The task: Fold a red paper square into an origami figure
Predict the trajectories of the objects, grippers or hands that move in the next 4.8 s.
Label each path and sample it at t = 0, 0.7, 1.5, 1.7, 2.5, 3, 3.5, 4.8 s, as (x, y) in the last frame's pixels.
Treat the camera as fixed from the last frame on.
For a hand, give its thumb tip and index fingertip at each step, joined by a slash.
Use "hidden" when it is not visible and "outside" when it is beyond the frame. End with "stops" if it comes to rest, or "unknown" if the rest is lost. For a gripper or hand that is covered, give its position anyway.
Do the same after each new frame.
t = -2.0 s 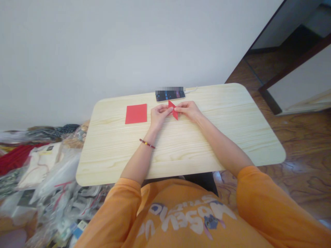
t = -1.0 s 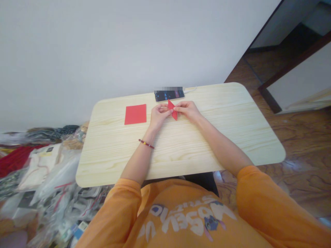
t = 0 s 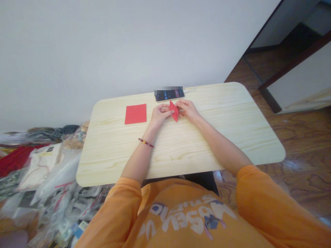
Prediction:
folded red origami paper: (174, 111) (171, 106) (169, 106) (171, 107) (171, 106) (171, 106) (171, 104) (171, 107)
left hand: (176, 111)/(170, 108) (173, 107)/(164, 106) (171, 105)/(164, 104) (173, 107)/(168, 102) (169, 103)/(168, 104) (170, 101)/(171, 104) (173, 107)/(169, 101) (175, 108)/(173, 106)
right hand: (174, 104)/(176, 108) (170, 111)/(174, 109) (173, 109)/(173, 109) (171, 109)/(175, 109) (175, 105)/(174, 103) (174, 105)/(175, 104) (174, 108)/(175, 96) (173, 106)/(176, 98)

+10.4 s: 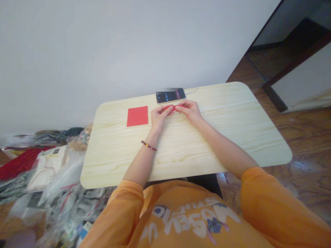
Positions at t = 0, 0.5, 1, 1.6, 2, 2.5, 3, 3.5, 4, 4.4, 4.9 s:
left hand: (174, 107)/(172, 105) (173, 107)/(171, 107) (172, 107)/(170, 105) (172, 107)/(171, 106) (172, 107)/(171, 107) (172, 107)/(170, 107) (176, 108)/(174, 108) (174, 107)/(172, 110) (172, 108)/(171, 110) (169, 112)/(169, 114) (166, 107)/(166, 108)

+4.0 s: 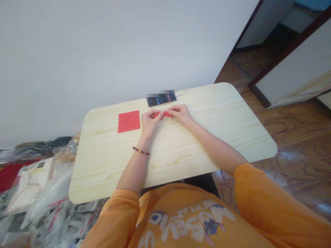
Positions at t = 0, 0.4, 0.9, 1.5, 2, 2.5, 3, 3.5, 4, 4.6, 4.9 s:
left hand: (164, 111)/(163, 113) (161, 115)/(161, 117) (158, 110)/(158, 111) (163, 112)/(162, 113) (166, 111)/(164, 110) (166, 113)/(162, 110) (167, 113)/(162, 106) (167, 113)/(162, 106) (166, 112)/(161, 103) stops

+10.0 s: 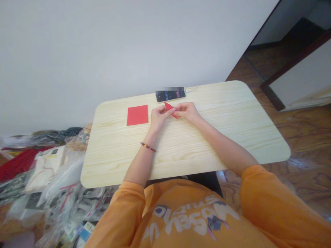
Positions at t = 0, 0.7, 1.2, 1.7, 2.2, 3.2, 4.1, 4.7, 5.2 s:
left hand: (176, 109)/(174, 108) (171, 106)/(169, 105) (168, 103)/(166, 105) (170, 106)/(168, 106) (171, 106)/(168, 109) (177, 110)/(174, 111) (178, 110)/(174, 111) (173, 107)/(171, 108) (170, 103)/(170, 107)
right hand: (171, 114)/(174, 111) (171, 114)/(173, 113) (169, 113)/(174, 115) (170, 115)/(175, 113) (170, 115)/(174, 116) (175, 105)/(178, 102) (174, 108)/(175, 108) (174, 109)/(169, 110) (173, 111)/(168, 110)

